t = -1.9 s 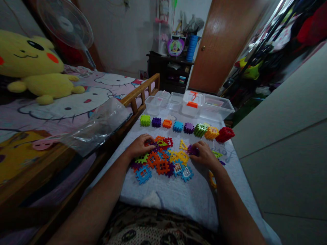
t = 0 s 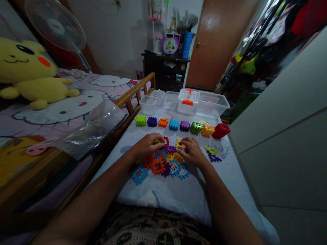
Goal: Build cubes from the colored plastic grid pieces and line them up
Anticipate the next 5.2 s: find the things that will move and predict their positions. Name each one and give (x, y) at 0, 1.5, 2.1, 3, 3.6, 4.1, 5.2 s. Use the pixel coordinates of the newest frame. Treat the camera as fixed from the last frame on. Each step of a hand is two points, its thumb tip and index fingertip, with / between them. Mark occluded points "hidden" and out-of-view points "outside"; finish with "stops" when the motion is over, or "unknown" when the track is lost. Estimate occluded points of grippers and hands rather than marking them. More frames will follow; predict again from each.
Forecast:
purple square grid piece: hidden (191, 146) (191, 147) (184, 122) stops
left hand: (164, 145)/(164, 146) (149, 139)/(149, 138) (149, 139)/(149, 138) (149, 139)/(149, 138) (150, 141)/(150, 139) (152, 148)/(154, 143) (180, 149)/(179, 148)
right hand: (177, 150)/(178, 145) (190, 153)/(191, 145) (190, 153)/(191, 146) (184, 127)/(186, 122) (189, 138)/(187, 129) (186, 151)/(185, 151) (183, 151)/(181, 148)

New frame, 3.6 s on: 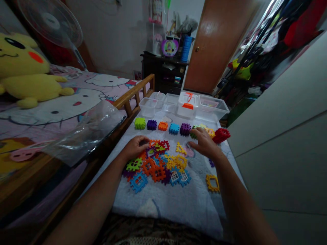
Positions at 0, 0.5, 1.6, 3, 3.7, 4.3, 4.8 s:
solid purple square piece: hidden (167, 181) (167, 181) (167, 181) (169, 180) (176, 166) (185, 153)
left hand: (150, 145)/(150, 143) (152, 153)/(154, 148) (181, 154)/(180, 153) (172, 177)/(173, 166) (166, 174)/(167, 174) (171, 169)/(177, 163) (147, 144)/(147, 142)
right hand: (190, 142)/(188, 133) (187, 156)/(185, 155) (184, 156)/(182, 153) (191, 156)/(189, 153) (191, 156)/(189, 153) (180, 163)/(179, 156) (182, 159)/(184, 149)

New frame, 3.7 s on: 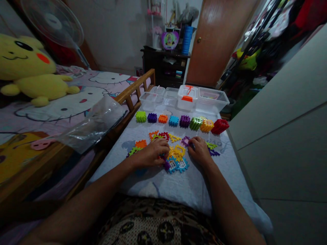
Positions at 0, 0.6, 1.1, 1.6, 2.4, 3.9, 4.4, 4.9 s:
solid purple square piece: (167, 165) (173, 153) (182, 142) (187, 141) (187, 141) (185, 118) stops
left hand: (165, 160)/(165, 160) (169, 157)/(175, 151) (147, 134)/(148, 133) (148, 135)/(148, 134) (148, 136)/(148, 135) (148, 137)/(148, 135) (148, 137)/(148, 135) (148, 170)/(151, 144)
right hand: (190, 146)/(188, 144) (178, 152)/(178, 146) (180, 148)/(183, 139) (185, 144)/(191, 140) (185, 144)/(190, 140) (187, 120)/(188, 111) (170, 166)/(169, 147) (182, 152)/(177, 147)

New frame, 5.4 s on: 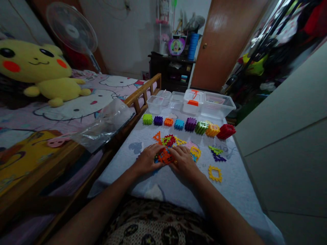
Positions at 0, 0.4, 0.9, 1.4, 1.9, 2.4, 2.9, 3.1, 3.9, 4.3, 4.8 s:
orange window piece: (166, 157) (178, 154) (178, 155) (178, 156) (181, 154) (181, 153) (180, 154) (181, 154) (168, 126) (170, 121) (171, 121)
orange window piece: (160, 156) (168, 147) (168, 150) (168, 146) hidden hidden hidden hidden hidden hidden hidden
left hand: (165, 162)/(166, 149) (170, 156)/(172, 141) (168, 156)/(170, 142) (170, 152)/(170, 138) (182, 161)/(180, 145) (180, 160)/(182, 143) (180, 160)/(182, 145) (180, 160)/(183, 144) (170, 134)/(172, 120) (169, 125)/(174, 114) (168, 126)/(175, 117)
right hand: (169, 162)/(166, 151) (184, 153)/(182, 151) (186, 152)/(185, 150) (184, 152)/(184, 154) (190, 148)/(189, 150) (189, 148)/(188, 150) (187, 155)/(181, 151) (187, 155)/(181, 151) (190, 151)/(186, 146) stops

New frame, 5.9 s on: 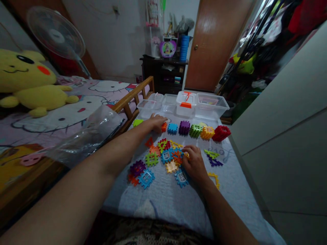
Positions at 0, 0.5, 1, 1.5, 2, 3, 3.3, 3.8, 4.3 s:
blue open frame piece: hidden (177, 153) (179, 152) (184, 153) (182, 152) (183, 153) (176, 157) (184, 152) hidden
left hand: (161, 132)/(167, 121) (153, 151)/(159, 143) (160, 155)/(166, 145) (150, 147)/(154, 145) (153, 150)/(155, 147) (168, 165)/(171, 153) (168, 155)/(171, 152) (159, 149)/(159, 149) (145, 141)/(145, 140)
right hand: (186, 156)/(181, 152) (180, 158)/(180, 149) (183, 156)/(182, 149) (187, 157)/(184, 155) (183, 158)/(182, 152) (186, 161)/(183, 147) (182, 165)/(176, 150) (186, 160)/(182, 147) (176, 165)/(169, 149)

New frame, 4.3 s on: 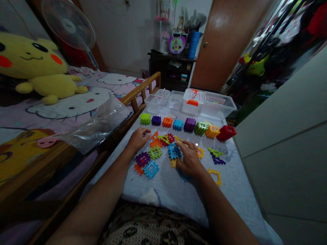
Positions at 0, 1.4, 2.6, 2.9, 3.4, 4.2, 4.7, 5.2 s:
blue piece with white window: (174, 151) (173, 150) (177, 122) stops
right hand: (180, 159)/(175, 144) (175, 160)/(173, 147) (177, 129)/(180, 120) (179, 127)/(180, 118) (175, 147)/(175, 146) (182, 150)/(180, 149) (199, 156)/(198, 151) (196, 154)/(194, 152)

